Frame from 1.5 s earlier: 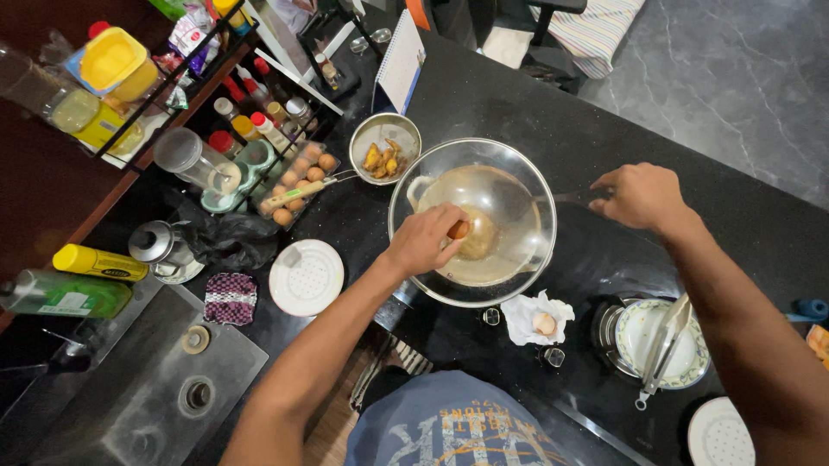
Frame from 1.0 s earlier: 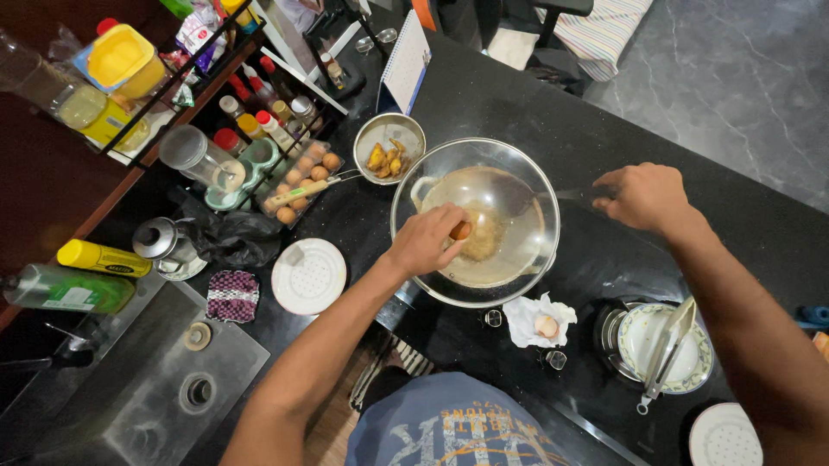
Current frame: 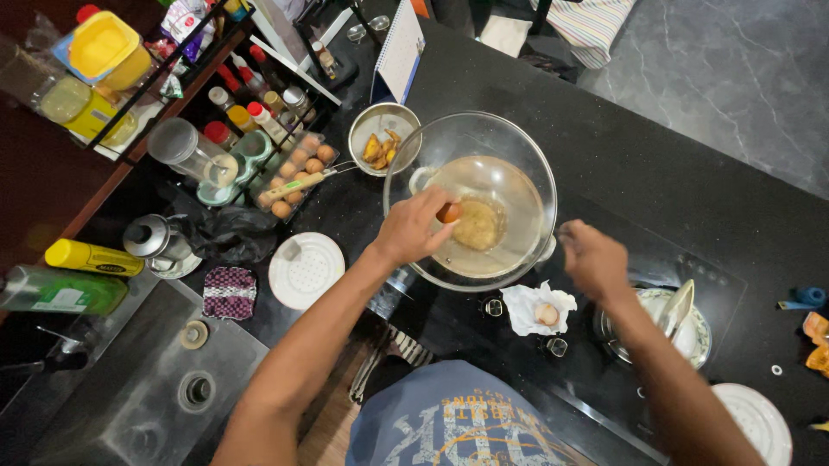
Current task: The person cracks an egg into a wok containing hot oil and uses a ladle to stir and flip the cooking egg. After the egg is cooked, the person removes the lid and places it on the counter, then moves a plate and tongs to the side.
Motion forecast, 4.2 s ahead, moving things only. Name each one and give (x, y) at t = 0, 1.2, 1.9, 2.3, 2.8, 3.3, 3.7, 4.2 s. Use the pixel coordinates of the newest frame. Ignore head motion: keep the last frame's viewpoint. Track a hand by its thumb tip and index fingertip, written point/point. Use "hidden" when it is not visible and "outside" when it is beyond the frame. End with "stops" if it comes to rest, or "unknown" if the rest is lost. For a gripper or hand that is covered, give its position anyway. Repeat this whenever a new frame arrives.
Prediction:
metal ladle: (531, 229) (490, 252) stops
left hand: (453, 226)/(451, 201) (455, 228)/(455, 205) (457, 227)/(459, 204) (462, 231)/(467, 209) stops
right hand: (562, 239)/(563, 230) (516, 338)/(525, 309) (487, 304)/(497, 292) (481, 302)/(497, 293) (479, 302)/(497, 297) (479, 300)/(494, 298) (478, 296)/(494, 302) (481, 291)/(492, 303)

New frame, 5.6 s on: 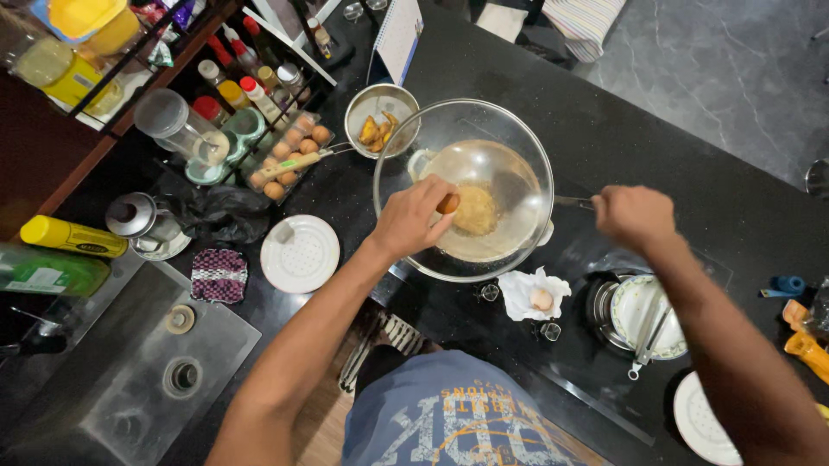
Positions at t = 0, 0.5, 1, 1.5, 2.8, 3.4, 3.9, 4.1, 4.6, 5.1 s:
glass lid with brown knob: (464, 190) (465, 185) (473, 183) (474, 183) (476, 182) (475, 183) (480, 183) (481, 183) (477, 183) (473, 188)
metal ladle: (560, 201) (565, 202) (533, 214) (529, 207) (560, 197) (558, 203) (553, 209) (517, 223) (491, 237) (482, 236)
left hand: (453, 216)/(452, 193) (453, 213)/(454, 187) (459, 209)/(460, 185) (458, 211)/(460, 184) (461, 209)/(462, 185) (461, 211)/(462, 186) (464, 211)/(465, 186) (465, 209)/(467, 184) (463, 210)/(466, 185) (458, 213)/(461, 191)
right hand: (597, 201)/(606, 205) (608, 197)/(616, 196) (571, 215)/(575, 226) (572, 208)/(580, 218) (610, 203)/(617, 210) (607, 205)/(616, 212) (582, 220)/(591, 221) (537, 254)/(550, 247) (499, 276)/(511, 267) (494, 309)/(493, 310)

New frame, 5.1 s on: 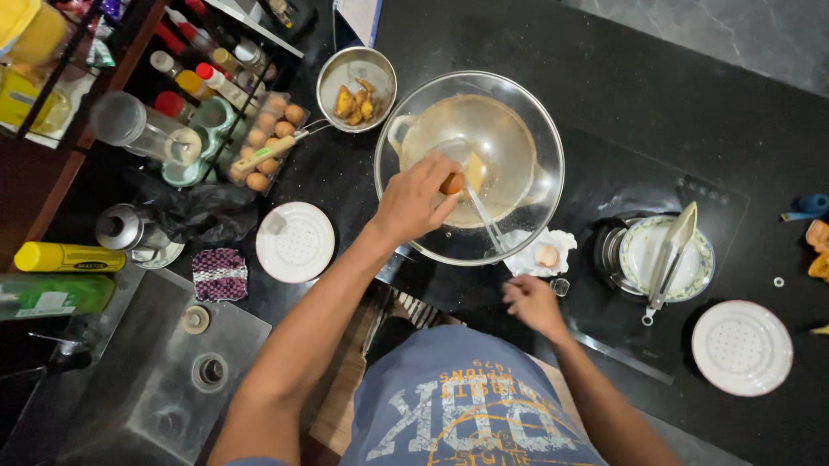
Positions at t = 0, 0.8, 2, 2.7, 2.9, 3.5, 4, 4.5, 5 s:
right hand: (511, 283)/(510, 282) (496, 261)/(504, 264) (498, 268)/(500, 247) (495, 270)/(496, 254) (495, 270)/(496, 254) (494, 270)/(496, 250) (493, 272)/(504, 247) (495, 280)/(514, 257) (505, 292)/(512, 295)

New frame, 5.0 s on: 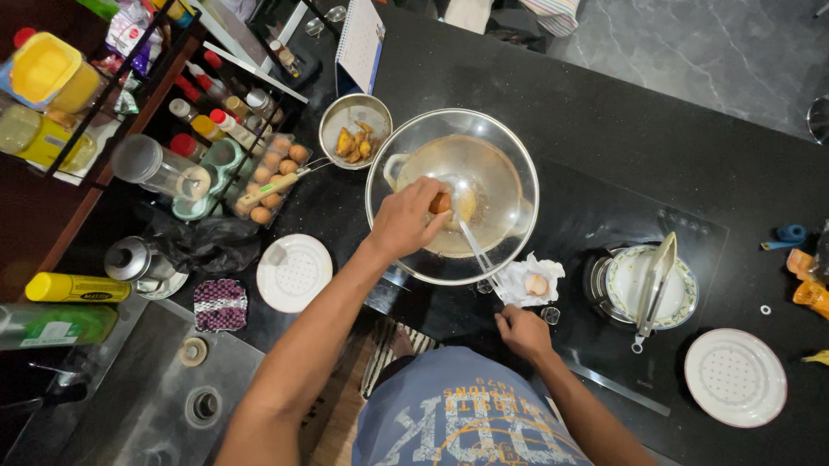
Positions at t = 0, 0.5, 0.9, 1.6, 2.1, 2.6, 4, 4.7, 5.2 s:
glass lid with brown knob: (452, 197) (451, 200) (454, 203) (454, 198) (453, 201) (451, 200) (437, 200) stops
left hand: (447, 215)/(443, 192) (445, 217)/(441, 193) (444, 218)/(441, 195) (448, 212)/(441, 190) (446, 215)/(440, 189) (445, 216)/(438, 191) (430, 214)/(421, 190) stops
right hand: (497, 317)/(504, 319) (508, 310)/(512, 314) (507, 312)/(511, 316) (508, 318)/(511, 322) (508, 320)/(511, 322) (503, 323)/(512, 329) (486, 302)/(499, 274) (478, 296)/(486, 267) (478, 295)/(487, 266)

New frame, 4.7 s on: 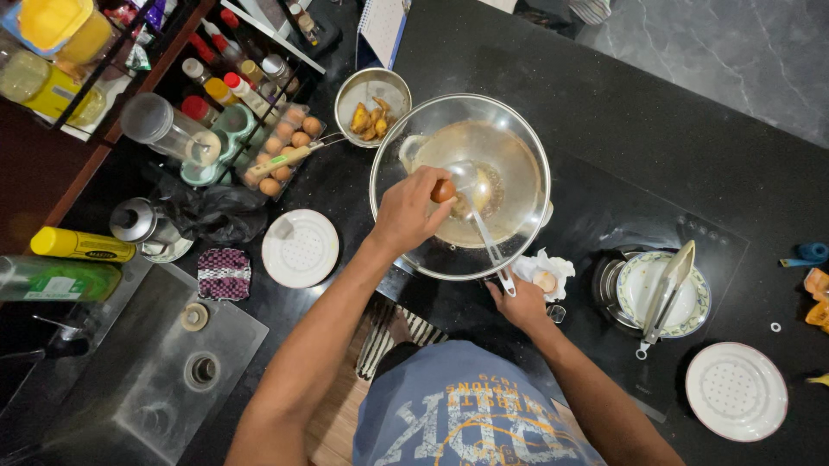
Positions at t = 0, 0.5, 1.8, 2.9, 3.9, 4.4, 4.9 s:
right hand: (488, 286)/(499, 258) (488, 285)/(501, 257) (488, 282)/(502, 257) (488, 275)/(500, 267) (529, 276)/(538, 281) (545, 281)/(547, 270) (492, 287)/(503, 266)

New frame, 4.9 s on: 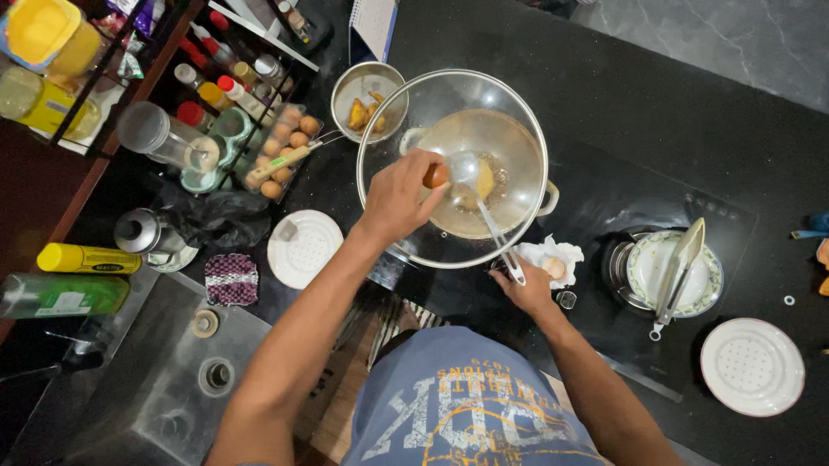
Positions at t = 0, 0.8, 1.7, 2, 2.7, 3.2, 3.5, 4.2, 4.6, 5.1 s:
metal ladle: (491, 224) (488, 221) (558, 182) (539, 194) (534, 191) (559, 179) (528, 208) (508, 213) stops
right hand: (492, 273)/(502, 252) (506, 252)/(518, 233) (621, 177)/(626, 176) (596, 192)/(599, 194) (584, 187)/(589, 191) (613, 172)/(619, 170) (574, 210)/(586, 211) (551, 216)/(562, 215) (547, 218)/(562, 225) (547, 219)/(560, 225)

